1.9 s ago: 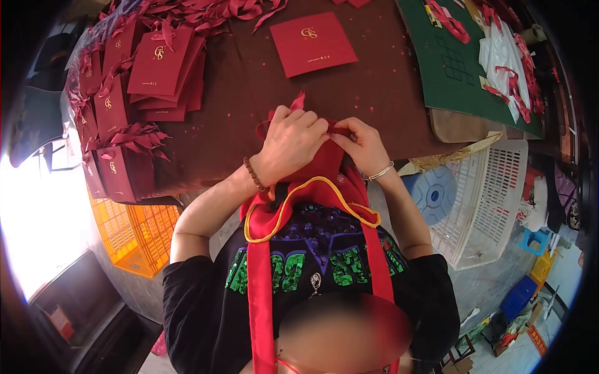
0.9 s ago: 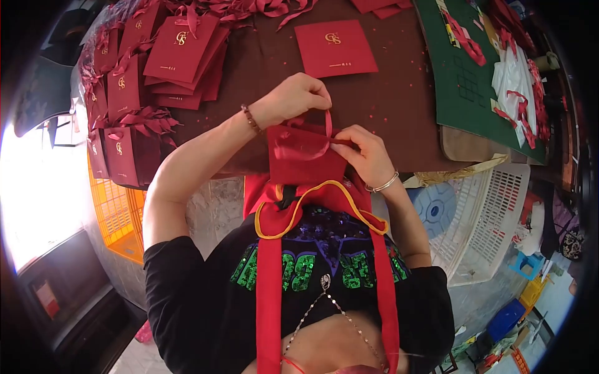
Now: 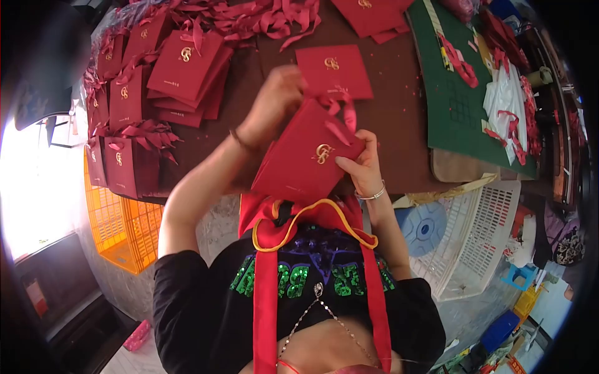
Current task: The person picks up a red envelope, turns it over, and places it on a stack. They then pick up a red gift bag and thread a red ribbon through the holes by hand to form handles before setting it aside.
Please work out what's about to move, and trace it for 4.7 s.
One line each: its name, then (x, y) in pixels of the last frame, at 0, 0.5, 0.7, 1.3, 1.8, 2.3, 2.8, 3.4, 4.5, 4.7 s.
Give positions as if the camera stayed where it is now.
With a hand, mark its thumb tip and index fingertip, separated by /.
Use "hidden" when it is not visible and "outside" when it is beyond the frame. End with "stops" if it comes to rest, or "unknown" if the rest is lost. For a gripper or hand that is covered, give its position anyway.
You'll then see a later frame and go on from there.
red gift bag with gold logo: (309, 154) (332, 141) (332, 140) (329, 138) (319, 163) (319, 173) stops
red satin ribbon: (339, 114) (340, 96) (323, 126) stops
red satin ribbon: hidden hidden (283, 29) (245, 48) (264, 86) (264, 104) (267, 101) (270, 102) (278, 101) (276, 99)
left hand: (302, 86)/(303, 70) (298, 95)/(298, 82) (285, 47)/(284, 35) (232, 88)/(238, 68) (280, 123)/(283, 109) (307, 143)/(307, 141) (306, 144)/(308, 143) (313, 145)/(313, 144) (312, 152)/(318, 143) (314, 145)/(312, 140)
right hand: (333, 165)/(348, 136) (378, 133)/(384, 125) (367, 131)/(371, 126) (325, 123)/(328, 102) (322, 146)/(325, 130) (323, 146)/(319, 136) (323, 147)/(318, 137) (329, 153)/(322, 139) (329, 159)/(327, 144) (327, 160)/(329, 145)

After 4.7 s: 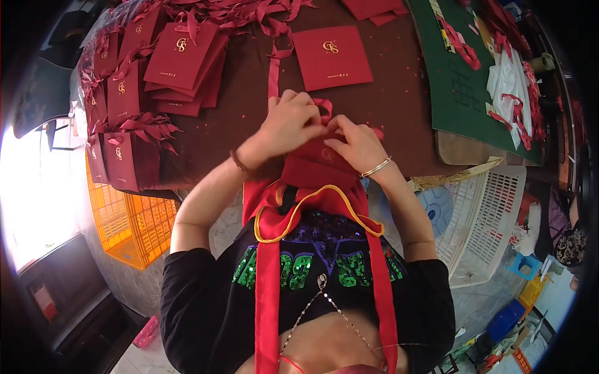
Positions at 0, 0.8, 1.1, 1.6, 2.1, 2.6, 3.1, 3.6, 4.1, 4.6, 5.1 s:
red gift bag with gold logo: (319, 157) (315, 155) (317, 151) (315, 154) (327, 163) (329, 165) (320, 164) (320, 168) (310, 167) (310, 166) (308, 161)
red satin ribbon: (274, 82) (284, 131) (276, 111) (275, 112) (289, 129) (288, 127) (288, 131) (283, 133) (306, 165) stops
left hand: (315, 127)/(313, 122) (318, 95)/(310, 92) (272, 74)/(257, 72) (273, 72)/(276, 66) (330, 149)/(328, 144) (335, 142)/(330, 140) (342, 145)/(336, 145) (344, 153)/(341, 146) (334, 146)/(344, 127) (336, 138)/(344, 118) (319, 94)/(312, 93)
right hand: (329, 143)/(330, 127) (316, 141)/(316, 131) (336, 144)/(345, 123) (345, 151)/(352, 132) (348, 154)/(349, 146) (344, 153)/(346, 144) (346, 152)/(345, 148) (346, 158)/(347, 149) (337, 160)/(340, 151) stops

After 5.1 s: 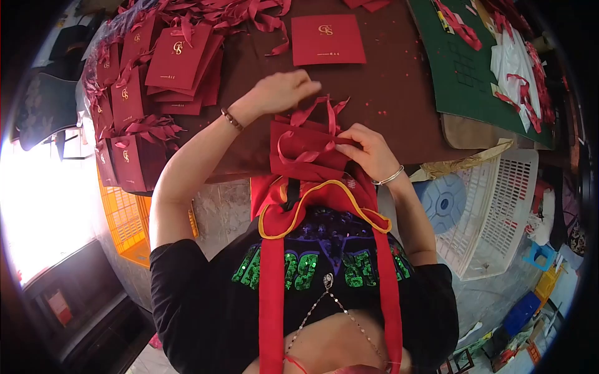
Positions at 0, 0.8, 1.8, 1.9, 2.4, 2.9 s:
red gift bag with gold logo: (308, 151) (306, 152) (300, 150) (300, 150) (302, 149) (314, 126)
red satin ribbon: (307, 112) (302, 105) (295, 112) (293, 115) (299, 104) (341, 85)
red satin ribbon: (307, 153) (307, 153) (304, 141) (304, 140) (301, 93) (320, 85)
left hand: (314, 82)/(309, 83) (306, 100)/(307, 76) (316, 93)/(295, 105) (317, 103)/(298, 114) (308, 48)/(302, 60) (297, 96)/(305, 87)
right hand: (340, 148)/(340, 140) (338, 146)/(337, 139) (318, 153)/(327, 122) (317, 153)/(327, 121) (325, 150)/(327, 117) (343, 115)/(353, 102)

